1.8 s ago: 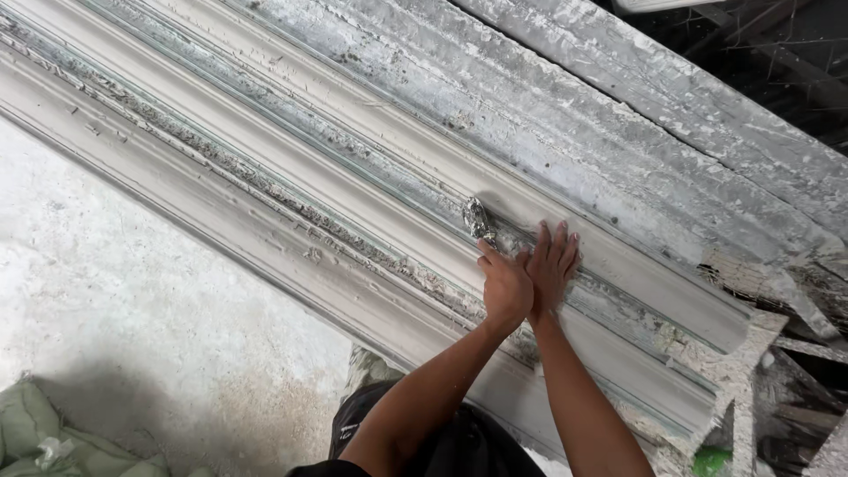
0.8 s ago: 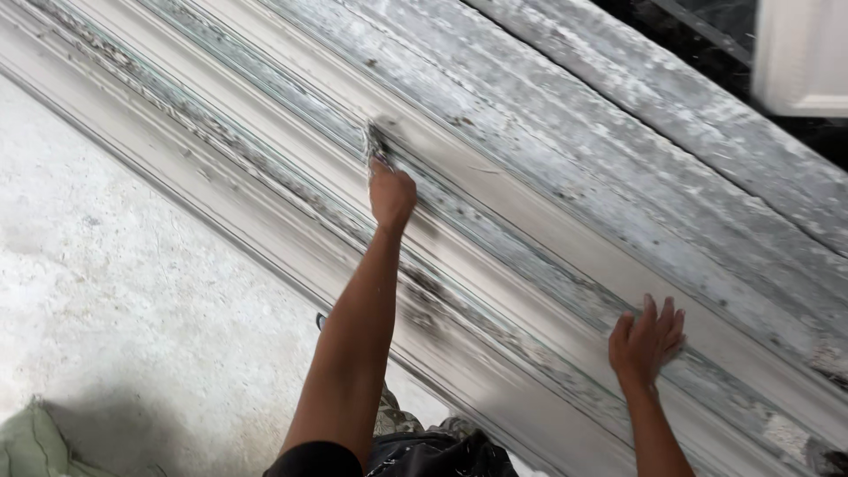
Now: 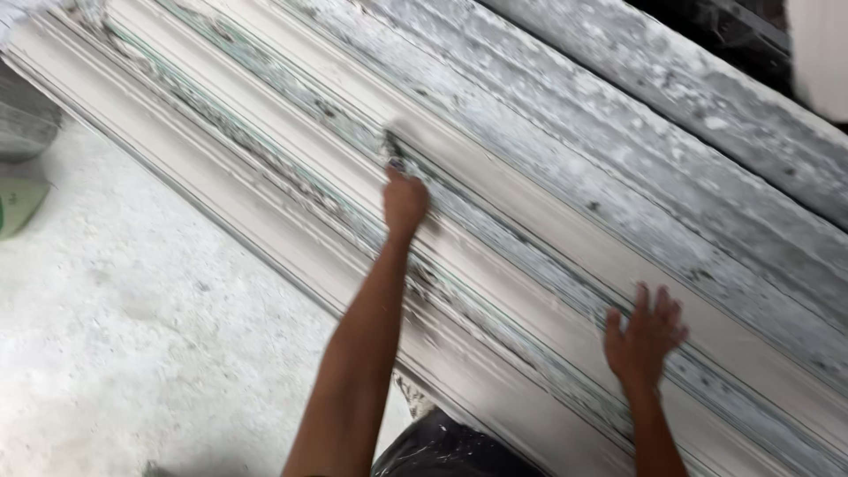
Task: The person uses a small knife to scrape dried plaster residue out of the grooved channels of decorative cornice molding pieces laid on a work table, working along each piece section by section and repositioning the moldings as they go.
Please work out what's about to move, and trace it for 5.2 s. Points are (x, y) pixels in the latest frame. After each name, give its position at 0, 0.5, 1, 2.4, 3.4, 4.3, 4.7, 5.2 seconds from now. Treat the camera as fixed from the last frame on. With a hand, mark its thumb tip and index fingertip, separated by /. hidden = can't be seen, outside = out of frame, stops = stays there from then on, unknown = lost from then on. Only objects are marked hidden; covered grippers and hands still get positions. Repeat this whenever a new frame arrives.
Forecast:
small knife with purple handle: (394, 154) (282, 79) (253, 70) outside (224, 14) (218, 54) (232, 46) (200, 27)
left hand: (414, 176)/(397, 172) (305, 106)/(285, 94) (265, 69)/(245, 63) outside (206, 5)/(217, 11) (207, 83)/(207, 61) (219, 79)/(221, 50) (214, 55)/(189, 12)
right hand: (612, 311)/(643, 288) (553, 245)/(570, 227) (365, 135)/(383, 111) (385, 147)/(400, 126) stops

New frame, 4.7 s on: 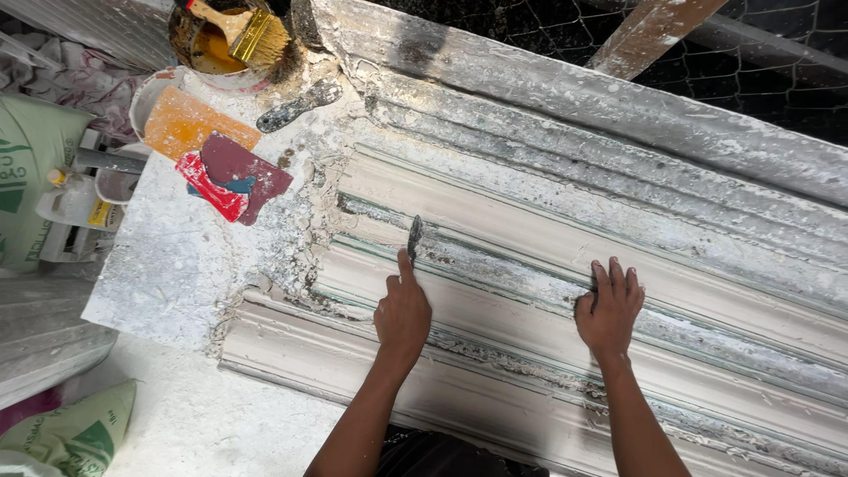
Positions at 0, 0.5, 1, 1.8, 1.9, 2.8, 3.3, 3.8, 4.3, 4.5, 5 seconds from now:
small knife with purple handle: (413, 246) (395, 249) (425, 228) (359, 212) (373, 214) (469, 221) (369, 192) (393, 179) (391, 170) (429, 185) (461, 201)
left hand: (414, 286)/(402, 253) (417, 272)/(380, 239) (455, 231)/(409, 224) (380, 235)/(363, 218) (390, 235)/(379, 225) (434, 227)/(436, 198) (345, 194)/(346, 190) (380, 230)/(365, 205) (374, 225)/(365, 204) (366, 225)/(358, 206) (447, 226)/(445, 207)
right hand: (589, 296)/(596, 265) (587, 296)/(594, 265) (588, 296)/(594, 265) (581, 240)/(593, 219) (582, 236)/(596, 218) (481, 240)/(478, 215) (380, 201)/(372, 186) (404, 190)/(407, 189) (399, 185)/(402, 196) (438, 200)/(437, 193) (538, 290)/(543, 272)

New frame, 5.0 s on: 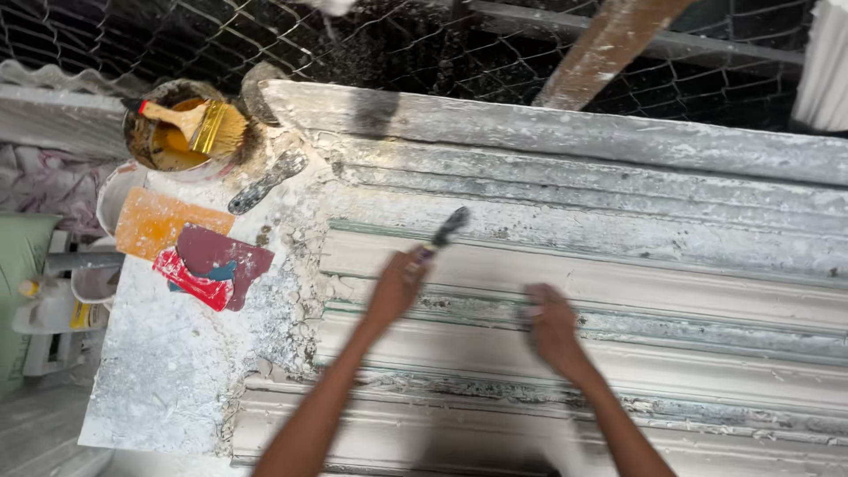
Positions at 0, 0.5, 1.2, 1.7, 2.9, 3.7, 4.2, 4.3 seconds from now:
small knife with purple handle: (439, 238) (466, 233) (453, 242) (470, 246) (471, 254) (517, 236) (590, 262) (570, 250)
left hand: (431, 266)/(425, 247) (454, 241)/(452, 234) (418, 240)/(446, 232) (433, 246)/(459, 241) (435, 258)/(465, 248) (513, 245)/(507, 237) (562, 259)/(579, 257) (549, 254)/(564, 252)
right hand: (531, 309)/(532, 288) (644, 331)/(661, 310) (661, 331)/(684, 313) (652, 331)/(682, 312) (653, 335)/(682, 315) stops

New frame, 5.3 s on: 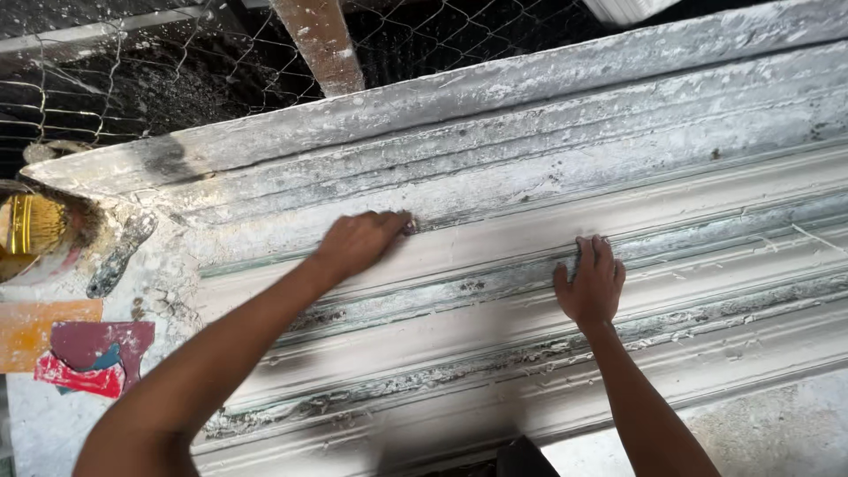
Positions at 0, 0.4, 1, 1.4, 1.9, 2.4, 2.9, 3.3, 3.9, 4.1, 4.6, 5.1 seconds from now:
small knife with purple handle: (408, 227) (423, 228) (467, 223) (417, 229) (436, 225) (413, 216) (544, 197) (645, 193) (597, 184) (718, 163) (637, 186) (585, 208)
left hand: (396, 237)/(400, 217) (399, 242)/(407, 232) (438, 232)/(451, 218) (410, 241)/(422, 220) (430, 234)/(443, 213) (409, 224)/(403, 212) (533, 209)/(535, 197) (620, 205)/(615, 204) (585, 188)/(577, 191) (700, 172)/(695, 165) (607, 194)/(621, 179) (571, 217)/(585, 201)
right hand: (563, 266)/(584, 238) (562, 267)/(582, 242) (547, 265)/(573, 238) (631, 242)/(652, 211) (659, 234)/(687, 207) (669, 236)/(692, 208) (672, 240)/(695, 211) (667, 244)/(694, 216) (664, 243)/(693, 215) (655, 251)/(682, 220) (830, 203)/outside (819, 205)/outside

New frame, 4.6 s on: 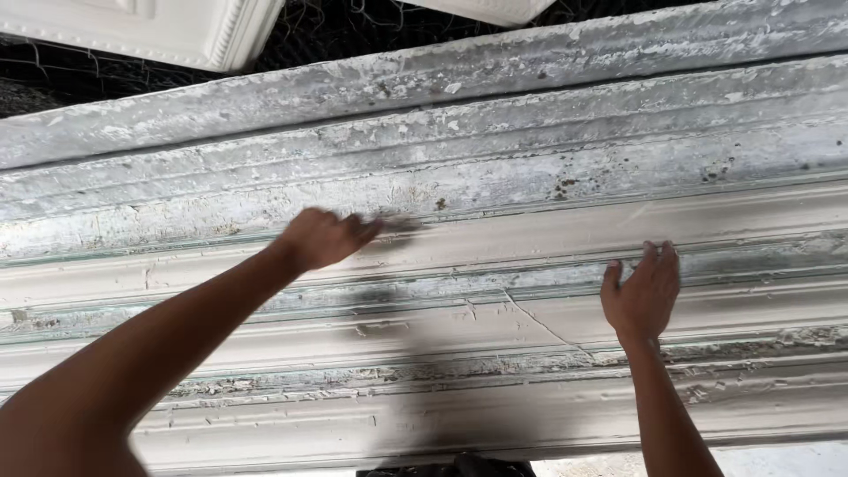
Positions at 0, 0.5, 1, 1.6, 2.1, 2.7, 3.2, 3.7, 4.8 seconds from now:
small knife with purple handle: (386, 225) (319, 244) (369, 229) (449, 203) (690, 178) (599, 207) (612, 207) (565, 210) outside
left hand: (343, 232)/(367, 216) (295, 253)/(323, 237) (334, 239)/(363, 221) (431, 216)/(432, 204) (663, 197)/(655, 186) (562, 218)/(587, 201) (591, 218)/(608, 202) (554, 221)/(568, 203) (840, 182)/(835, 169)
right hand: (617, 265)/(654, 243) (612, 265)/(649, 242) (614, 266)/(653, 240) (612, 263)/(650, 238) (605, 265)/(636, 235) (773, 254)/(806, 229) (778, 253)/(818, 225) (776, 252)/(819, 224) (764, 257)/(791, 231)

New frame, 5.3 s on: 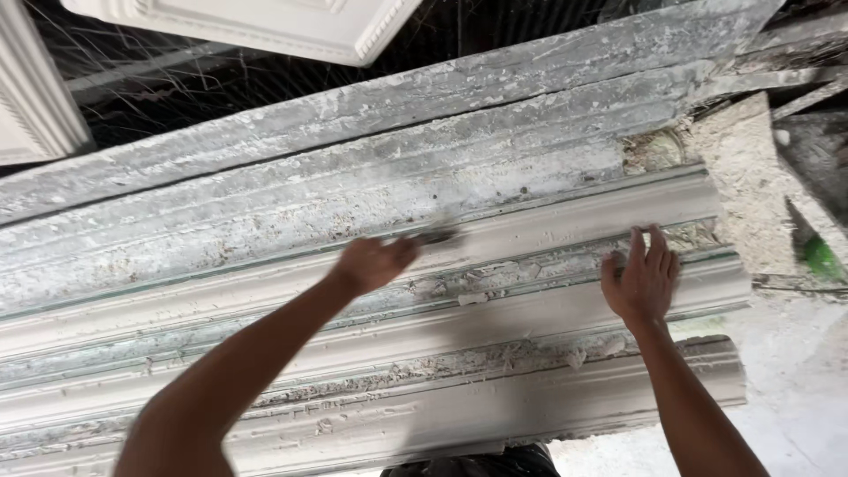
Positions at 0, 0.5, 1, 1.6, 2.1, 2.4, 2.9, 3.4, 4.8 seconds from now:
small knife with purple handle: (424, 238) (399, 244) (366, 234) (450, 215) (473, 212) (519, 193) (495, 206) (506, 198) (647, 177)
left hand: (392, 254)/(410, 239) (375, 263)/(400, 245) (362, 244)/(363, 229) (441, 225)/(432, 222) (456, 218)/(459, 206) (501, 203)/(494, 197) (482, 211)/(485, 202) (489, 212)/(496, 196) (624, 191)/(625, 186)
right hand: (610, 256)/(635, 230) (604, 261)/(636, 231) (603, 256)/(636, 227) (641, 242)/(676, 212) (638, 254)/(667, 225) stops

